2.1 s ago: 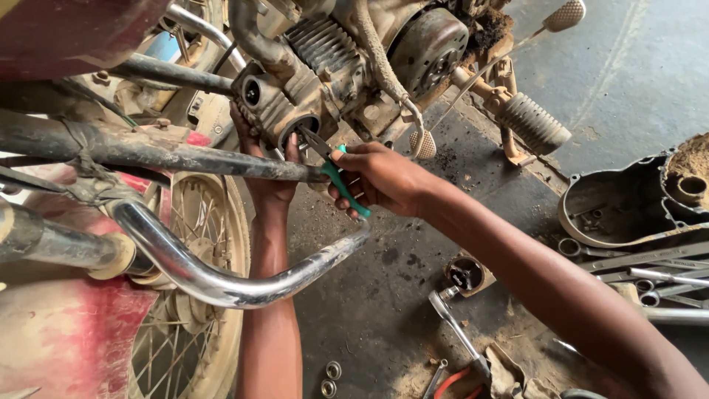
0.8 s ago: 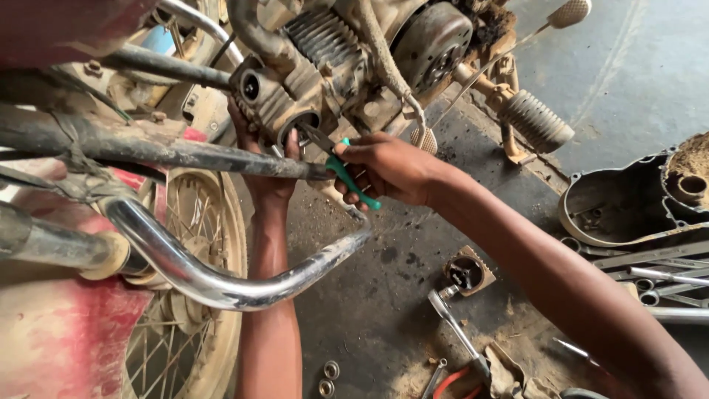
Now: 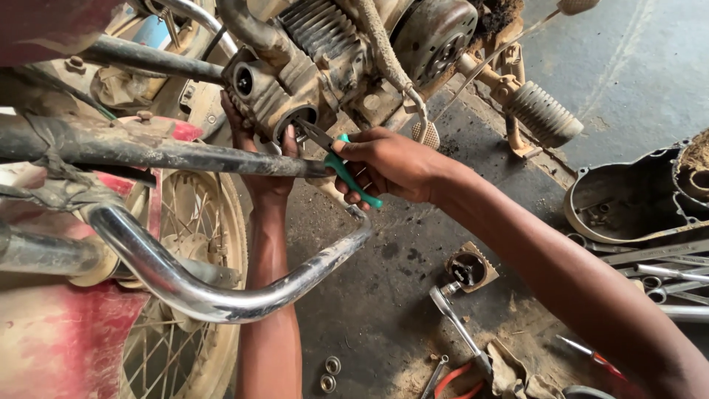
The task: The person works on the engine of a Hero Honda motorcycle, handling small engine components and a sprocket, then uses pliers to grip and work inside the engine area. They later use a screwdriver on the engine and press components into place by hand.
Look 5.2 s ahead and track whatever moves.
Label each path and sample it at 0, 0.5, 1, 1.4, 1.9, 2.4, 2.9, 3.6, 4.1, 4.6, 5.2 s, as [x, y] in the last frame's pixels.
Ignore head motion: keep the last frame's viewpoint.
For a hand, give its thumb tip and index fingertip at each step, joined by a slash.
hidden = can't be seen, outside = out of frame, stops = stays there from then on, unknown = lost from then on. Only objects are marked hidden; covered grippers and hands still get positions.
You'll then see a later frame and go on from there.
green-handled needle-nose pliers: [336, 155] [336, 155] [393, 184] [443, 276] [451, 388] [458, 394] outside outside stops
red-handled screwdriver: [600, 360] [600, 360] [600, 360] [600, 360] [600, 360] [600, 360] [600, 360] [600, 360] [615, 364] [509, 385] [334, 175]
small dark cam sprocket: [297, 125] [296, 126] [295, 126] [295, 129] [294, 130] [296, 131] [291, 138] [306, 119] [294, 127] [296, 131] [298, 120]
left hand: [292, 130]/[222, 100] [290, 129]/[219, 99] [294, 129]/[219, 97] [294, 129]/[223, 100] [314, 148]/[229, 105] [294, 150]/[254, 137] [283, 183]/[268, 184] [314, 128]/[229, 105] [293, 131]/[243, 109] [290, 135]/[239, 97] [295, 133]/[238, 96]
right hand: [337, 142]/[333, 171] [336, 141]/[334, 171] [399, 179]/[381, 195] [451, 267]/[436, 283] [456, 395]/[443, 382] outside/[455, 385] outside/[439, 397] [510, 379]/[496, 336] [592, 357]/[576, 327] [470, 293]/[462, 280] [351, 176]/[342, 150]

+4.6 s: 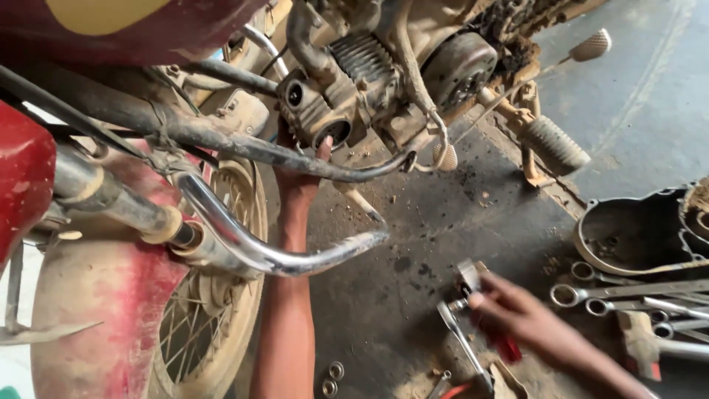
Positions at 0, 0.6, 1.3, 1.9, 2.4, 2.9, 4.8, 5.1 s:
red-handled screwdriver: [501, 336] [378, 161] [360, 145] [374, 159] [533, 323] [556, 347] stops
orange-red-handled pliers: [454, 391] [454, 391] [454, 391] [454, 391] [454, 391] outside [447, 387] [443, 381]
left hand: [329, 137]/[292, 101] [333, 136]/[290, 100] [332, 135]/[286, 98] [335, 134]/[296, 99] [339, 133]/[294, 100] [337, 136]/[308, 109] [339, 140]/[302, 107] [340, 143]/[296, 105]
right hand: [474, 292]/[468, 283] [380, 174]/[374, 151] [363, 156]/[355, 132] [375, 170]/[366, 151] [548, 332]/[530, 300] outside/[442, 386] outside/[451, 385] unknown

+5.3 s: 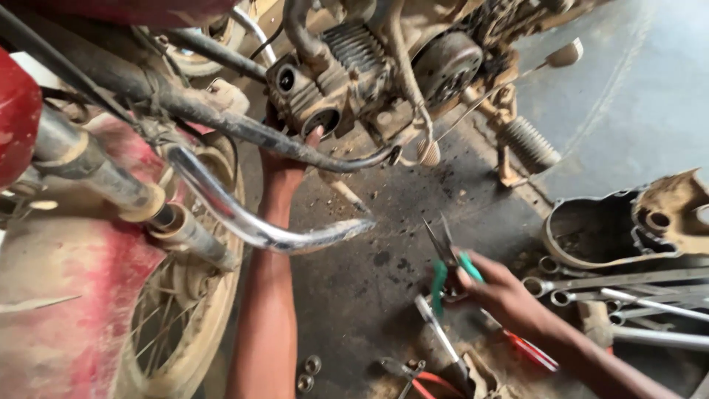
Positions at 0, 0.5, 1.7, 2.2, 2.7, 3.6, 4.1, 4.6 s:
green-handled needle-nose pliers: [452, 264] [346, 149] [351, 150] [353, 151] [354, 146] [344, 143] [348, 131] [335, 122]
left hand: [323, 130]/[285, 91] [318, 129]/[274, 90] [320, 126]/[277, 87] [318, 126]/[281, 91] [315, 127]/[275, 90] stops
right hand: [461, 277]/[441, 254] [361, 144]/[344, 154] [357, 145]/[349, 159] [356, 151]/[352, 162] [353, 148]/[351, 162] [342, 140]/[342, 159] [356, 138]/[353, 152] [354, 124]/[337, 117]

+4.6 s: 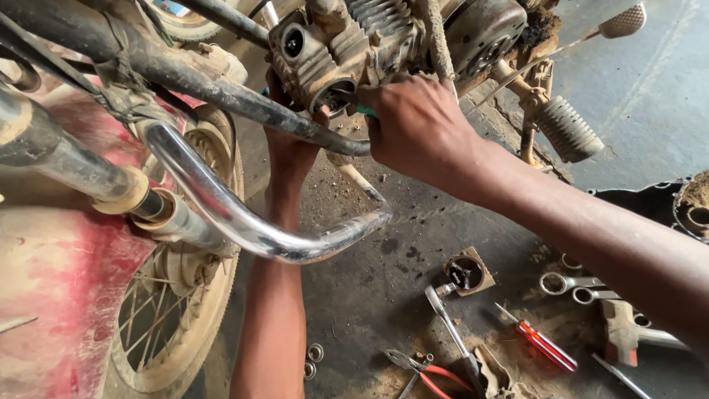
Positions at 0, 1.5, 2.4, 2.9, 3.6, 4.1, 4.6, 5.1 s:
green-handled needle-nose pliers: [361, 106] [359, 117] [366, 137] [369, 140] [383, 122] [380, 119] [383, 118] [396, 147]
right hand: [383, 109]/[362, 99] [361, 96]/[351, 114] [367, 153]/[371, 125] [369, 155]/[375, 124] [385, 130]/[384, 113] [381, 124]/[374, 111] [388, 115]/[376, 123] [399, 147]/[393, 133]

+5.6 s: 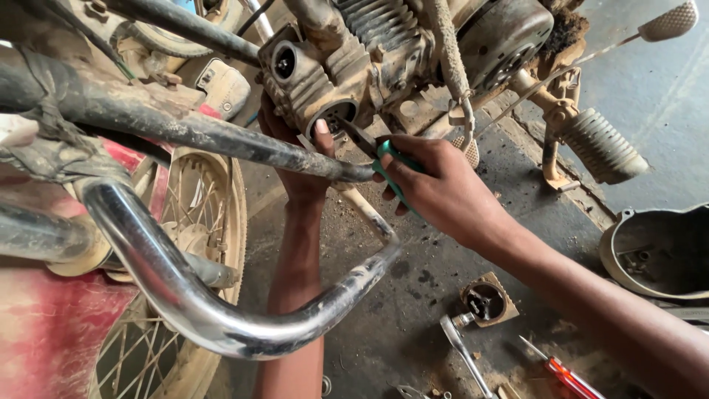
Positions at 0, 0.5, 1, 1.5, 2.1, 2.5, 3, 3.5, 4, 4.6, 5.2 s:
green-handled needle-nose pliers: [380, 155] [375, 146] [367, 145] [403, 185] [437, 203] [379, 159] [375, 159] [433, 219] [548, 293] [557, 318] [557, 318]
left hand: [322, 120]/[269, 86] [320, 117]/[268, 85] [325, 122]/[267, 91] [325, 124]/[273, 86] [327, 130]/[275, 87] [322, 128]/[269, 90] [326, 123]/[269, 87] [324, 124]/[267, 88] [339, 124]/[289, 97] [340, 123]/[289, 89] [336, 121]/[283, 86]
right hand: [383, 156]/[382, 140] [385, 154]/[381, 151] [384, 161]/[382, 182] [407, 199]/[401, 192] [439, 218]/[428, 193] [385, 165]/[385, 144] [391, 155]/[373, 163] [442, 216]/[426, 225] [551, 311]/[545, 273] [542, 41]/[536, 55] [479, 65]/[558, 0]

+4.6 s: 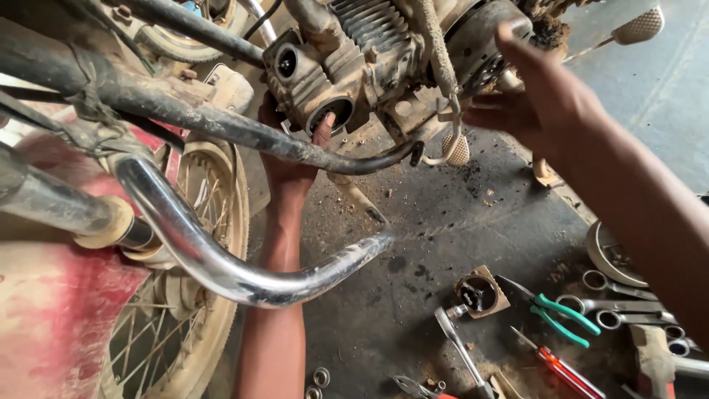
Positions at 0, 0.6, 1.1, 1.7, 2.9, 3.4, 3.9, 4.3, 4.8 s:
left hand: [332, 120]/[286, 89] [329, 118]/[281, 87] [328, 117]/[281, 86] [329, 120]/[282, 87] [327, 121]/[270, 86] [330, 121]/[273, 87] stops
right hand: [506, 44]/[508, 58] [456, 67]/[523, 10] [466, 50]/[519, 24] [483, 34]/[496, 29] [471, 46]/[534, 17] [481, 43]/[528, 28] [450, 67]/[543, 15] [485, 40]/[518, 30] [458, 83]/[530, 16]

